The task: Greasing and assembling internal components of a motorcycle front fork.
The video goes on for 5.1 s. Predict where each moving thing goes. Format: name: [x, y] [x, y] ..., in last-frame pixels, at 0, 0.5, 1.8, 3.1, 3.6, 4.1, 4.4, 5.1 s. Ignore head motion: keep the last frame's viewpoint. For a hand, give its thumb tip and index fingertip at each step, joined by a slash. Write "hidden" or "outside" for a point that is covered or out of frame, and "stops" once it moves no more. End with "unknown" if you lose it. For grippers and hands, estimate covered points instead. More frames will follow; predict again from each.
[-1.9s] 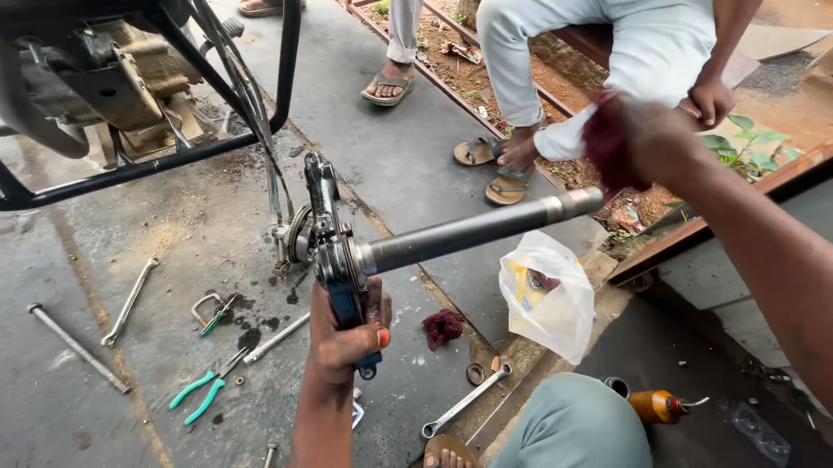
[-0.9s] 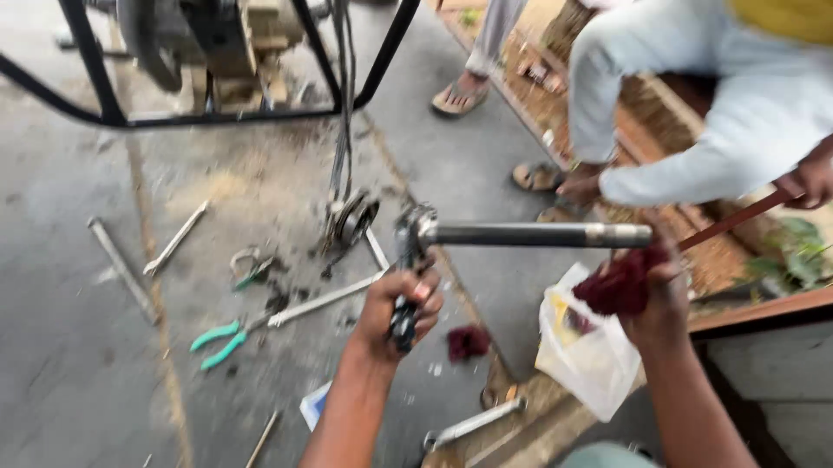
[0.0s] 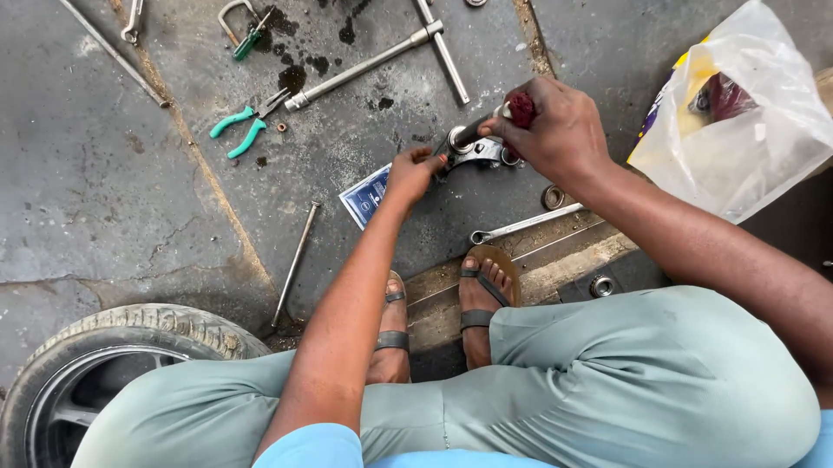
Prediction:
maroon cleaning rag: [519, 107] [519, 130] [495, 260] [529, 232] stops
blue and white grease pouch: [368, 196] [368, 196] [368, 196] [430, 206] [430, 219] [447, 211] [450, 210] [441, 215]
left hand: [442, 158]/[430, 151] [386, 143]/[378, 134] [376, 163]/[367, 156] [437, 209]/[425, 200] [444, 209]/[432, 208] [451, 212]/[443, 205] [455, 204]/[445, 200] [431, 222]/[420, 217]
right hand: [484, 132]/[522, 110] [502, 146]/[515, 92] [494, 275]/[496, 273] [445, 200]/[449, 201] [456, 205]/[453, 199] [459, 212]/[457, 211] [466, 206]/[461, 194] [495, 240]/[491, 231]

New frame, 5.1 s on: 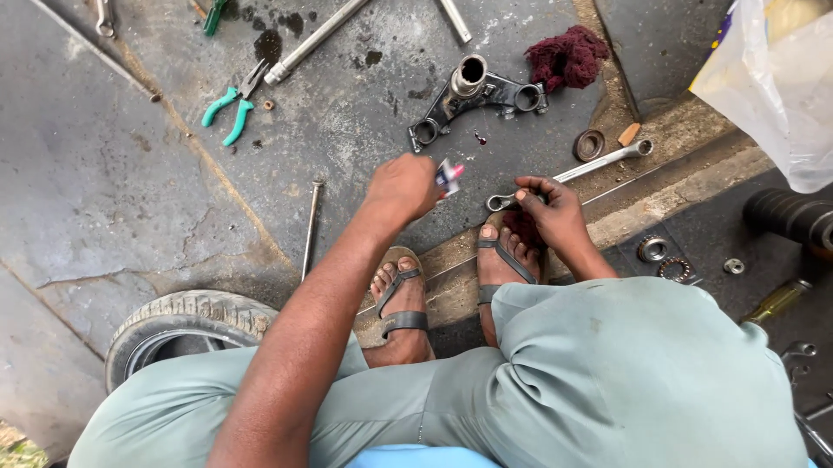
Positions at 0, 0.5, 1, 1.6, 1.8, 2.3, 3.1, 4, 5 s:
blue and white grease pouch: [445, 179] [603, 188] [664, 145] [669, 170] [679, 163] [676, 166] [587, 156] [505, 156] [426, 148]
left hand: [434, 189]/[423, 182] [593, 170]/[562, 168] [521, 170]/[505, 160] [521, 177]/[507, 166] [520, 177]/[506, 166] [513, 176]/[500, 164] [552, 178]/[529, 153] [508, 152]/[502, 142] [429, 131]/[424, 132]
right hand: [520, 197]/[517, 184] [609, 169]/[609, 167] [656, 134]/[686, 123] [655, 160]/[696, 157] [666, 150]/[712, 154] [667, 146]/[693, 142] [603, 157]/[599, 146] [513, 155]/[515, 149] [474, 146]/[470, 125]

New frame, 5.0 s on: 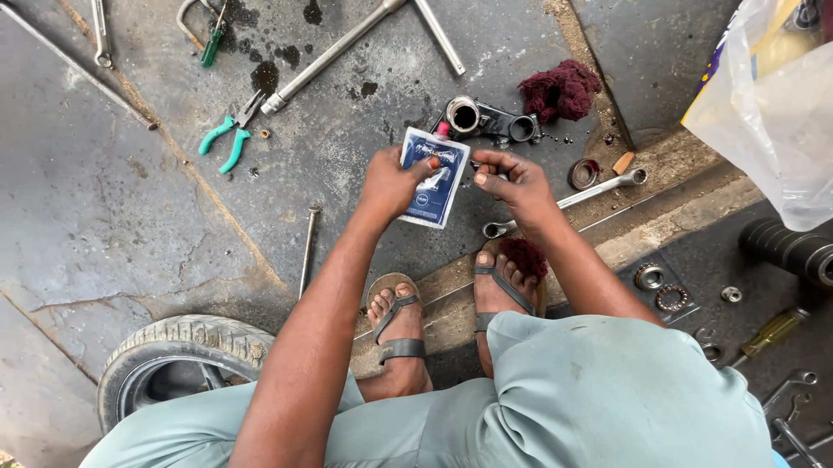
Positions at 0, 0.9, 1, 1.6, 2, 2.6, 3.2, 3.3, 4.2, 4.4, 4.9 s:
blue and white grease pouch: [432, 178] [460, 183] [465, 183] [507, 177] [503, 178] [479, 176] [435, 186] [400, 163] [456, 20] [457, 17] [449, 33]
left hand: [435, 163]/[430, 163] [461, 160]/[459, 165] [466, 159]/[464, 166] [494, 155]/[496, 153] [492, 155]/[495, 156] [473, 152]/[475, 158] [434, 165]/[429, 168] [400, 154]/[395, 150] [482, 16]/[473, 3] [480, 17]/[471, 1] [477, 20]/outside
right hand: [480, 180]/[477, 158] [470, 162]/[468, 165] [475, 161]/[472, 166] [508, 151]/[507, 151] [504, 152]/[504, 151] [484, 152]/[483, 156] [481, 186]/[514, 123] [468, 191]/[508, 119] [483, 157]/[465, 90] [480, 186]/[475, 118] [471, 155]/[461, 82]

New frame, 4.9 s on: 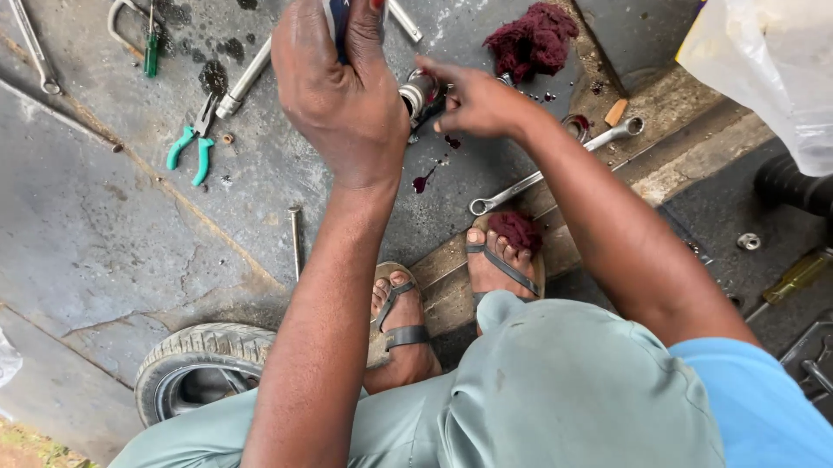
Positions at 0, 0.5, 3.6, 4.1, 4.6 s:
left hand: [365, 1]/outside [366, 16]/[360, 35] unknown
right hand: [441, 132]/[416, 52] [413, 176]/[420, 120] [431, 175]/[435, 100] [416, 192]/[460, 112] [425, 148]/[439, 65]

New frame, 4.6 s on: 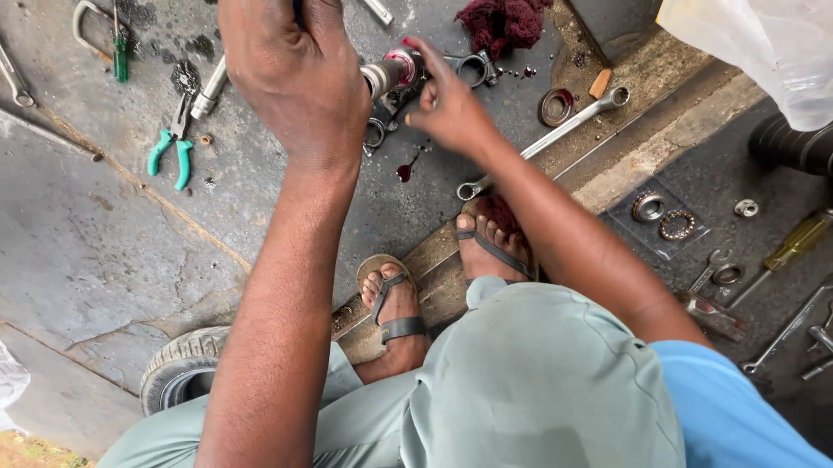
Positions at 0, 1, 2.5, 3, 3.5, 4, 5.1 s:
blue and white grease pouch: hidden hidden [428, 175] [439, 144] [430, 138] [435, 134] [419, 167]
left hand: outside outside/[314, 27] [413, 164]/[417, 162] [431, 134]/[432, 131] [423, 123]/[424, 122] [425, 113]/[426, 118] [411, 147]/[411, 153]
right hand: [411, 119]/[417, 30] [422, 113]/[389, 71] [441, 169]/[445, 119] [447, 144]/[455, 94] [435, 122]/[440, 88] [439, 110]/[438, 89] [417, 108]/[394, 52]

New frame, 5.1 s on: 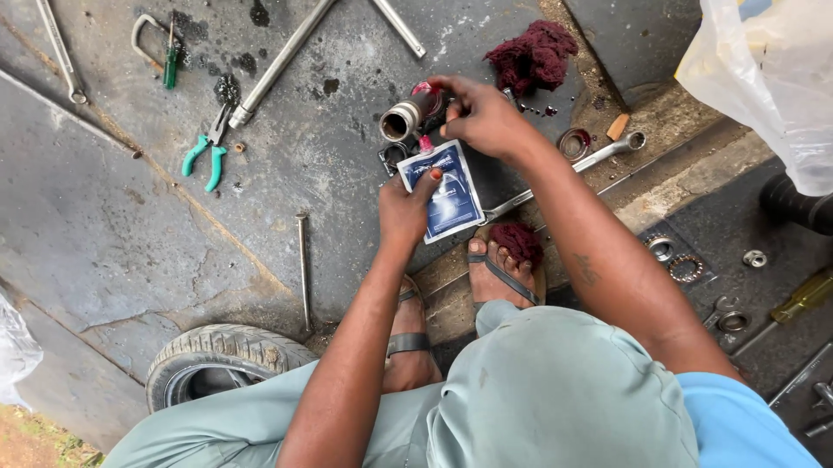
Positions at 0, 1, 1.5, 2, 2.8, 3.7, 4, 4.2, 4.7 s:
blue and white grease pouch: [442, 191] [441, 198] [438, 205] [389, 191] [396, 191] [397, 192] [394, 190] [387, 190] [384, 193]
left hand: [437, 172]/[436, 176] [435, 179]/[432, 184] [431, 186]/[431, 193] [376, 175]/[379, 177] [385, 177]/[389, 182] [385, 181]/[387, 181] [381, 175]/[384, 178] [375, 176]/[380, 178] [370, 179]/[376, 180]
right hand: [447, 136]/[431, 82] [439, 130]/[434, 73] [444, 154]/[454, 77] [445, 142]/[443, 69] [467, 106]/[454, 66] [469, 107]/[449, 70] [455, 126]/[424, 82] [446, 177]/[427, 123] [496, 139]/[459, 98]

